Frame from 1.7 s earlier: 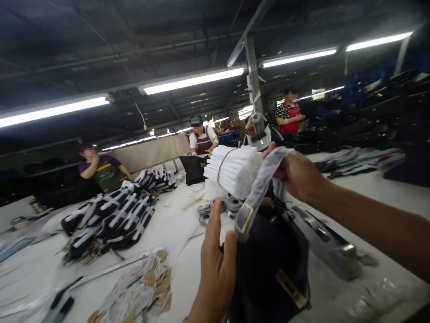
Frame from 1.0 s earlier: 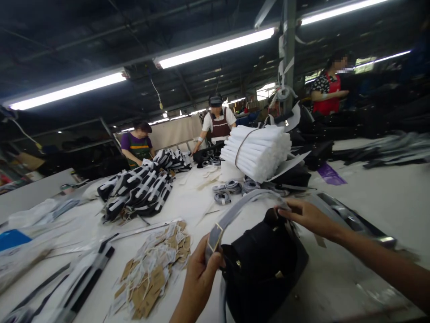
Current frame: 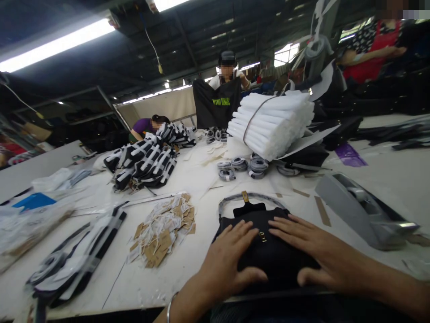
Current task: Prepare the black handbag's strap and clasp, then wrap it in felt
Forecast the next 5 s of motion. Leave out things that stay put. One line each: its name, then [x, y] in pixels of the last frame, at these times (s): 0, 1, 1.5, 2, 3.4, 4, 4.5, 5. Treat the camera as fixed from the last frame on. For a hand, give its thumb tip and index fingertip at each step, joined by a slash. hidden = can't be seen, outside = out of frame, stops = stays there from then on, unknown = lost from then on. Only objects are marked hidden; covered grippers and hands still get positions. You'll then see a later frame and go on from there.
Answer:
left hand: [263, 275]/[255, 228] [270, 295]/[282, 274] [270, 293]/[282, 273] [261, 263]/[262, 254] [259, 245]/[267, 238] [262, 247]/[263, 238] [259, 242]/[261, 244] [257, 243]/[262, 247]
right hand: [296, 272]/[273, 228] [250, 204]/[247, 199] [260, 239]/[253, 235] [269, 241]/[261, 243] [271, 243]/[265, 232] [268, 249]/[260, 222] [269, 253]/[259, 228] [268, 253]/[258, 226]

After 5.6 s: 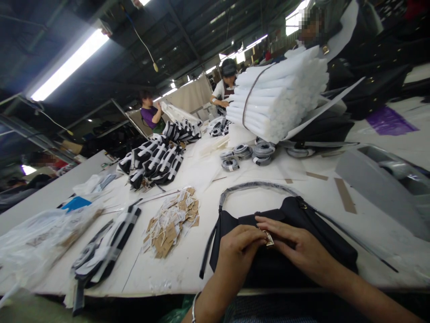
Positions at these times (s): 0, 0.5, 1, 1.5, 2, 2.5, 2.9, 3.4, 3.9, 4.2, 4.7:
left hand: [263, 239]/[271, 237] [264, 246]/[274, 241] [266, 249]/[270, 243] [266, 246]/[270, 242] [274, 253]/[265, 241] [272, 247]/[260, 240] [270, 246]/[260, 242] [270, 252]/[261, 245] [271, 254]/[261, 244] [275, 257]/[262, 246] [270, 250]/[262, 246]
right hand: [270, 239]/[256, 226] [272, 237]/[259, 232] [275, 239]/[260, 232] [273, 239]/[259, 231] [276, 240]/[259, 220] [276, 242]/[262, 215] [277, 244]/[262, 219] [277, 246]/[262, 221] [277, 246]/[260, 222] stops

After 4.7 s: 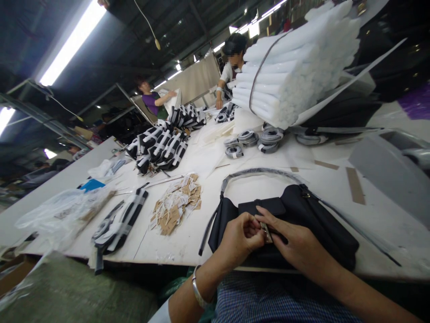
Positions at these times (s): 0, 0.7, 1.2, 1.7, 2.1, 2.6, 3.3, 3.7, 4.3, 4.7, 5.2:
left hand: [267, 234]/[259, 230] [270, 239]/[272, 237] [266, 235]/[268, 239] [259, 229]/[263, 239] [263, 242]/[269, 244] [258, 246]/[264, 253] [255, 246]/[264, 250] [258, 240]/[261, 246] [270, 249]/[270, 239] [264, 243]/[269, 238] [263, 235]/[266, 225]
right hand: [273, 229]/[257, 210] [271, 224]/[257, 210] [271, 227]/[256, 213] [272, 229]/[255, 214] [269, 229]/[254, 213] [272, 235]/[251, 216] [272, 235]/[250, 217] [274, 234]/[252, 218] [270, 230]/[254, 216] [272, 238]/[257, 214] [267, 231]/[259, 205]

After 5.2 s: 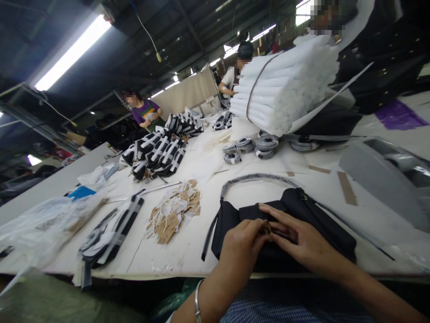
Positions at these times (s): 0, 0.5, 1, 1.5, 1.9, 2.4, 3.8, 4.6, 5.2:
black handbag with gold clasp: [279, 231] [277, 232] [275, 233] [270, 232] [270, 233] [275, 233] [271, 232] [266, 229] [267, 229]
left hand: [266, 238]/[268, 228] [268, 254]/[270, 233] [271, 270]/[274, 251] [268, 268]/[267, 249] [262, 256]/[264, 241] [268, 236]/[267, 230] [276, 267]/[276, 246] [278, 272]/[276, 244] [277, 267]/[274, 242]
right hand: [270, 233]/[260, 208] [276, 223]/[262, 210] [256, 187]/[249, 170] [288, 236]/[261, 234] [274, 233]/[261, 231] [274, 217]/[270, 213] [273, 235]/[259, 228] [269, 237]/[257, 227] [268, 228]/[256, 227]

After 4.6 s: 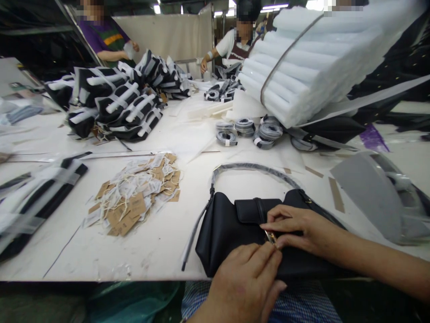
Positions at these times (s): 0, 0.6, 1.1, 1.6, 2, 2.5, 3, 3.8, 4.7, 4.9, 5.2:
black handbag with gold clasp: [272, 233] [275, 234] [276, 234] [281, 237] [282, 236] [281, 237] stops
left hand: [286, 289]/[285, 254] [287, 284]/[284, 252] [267, 248]/[271, 239] [272, 245]/[275, 240] [271, 247]/[271, 238] [287, 273]/[288, 255] [288, 295]/[281, 257] [283, 289]/[280, 259] [274, 279]/[277, 265] [275, 278]/[276, 259] [275, 275]/[281, 256]
right hand: [274, 243]/[259, 229] [275, 233]/[259, 230] [276, 228]/[263, 227] [282, 231]/[266, 228] [282, 232]/[264, 228] [276, 244]/[264, 242] [271, 248]/[263, 249] [272, 242]/[272, 255] [269, 246]/[270, 254] [274, 248]/[273, 256] [274, 247]/[253, 241]

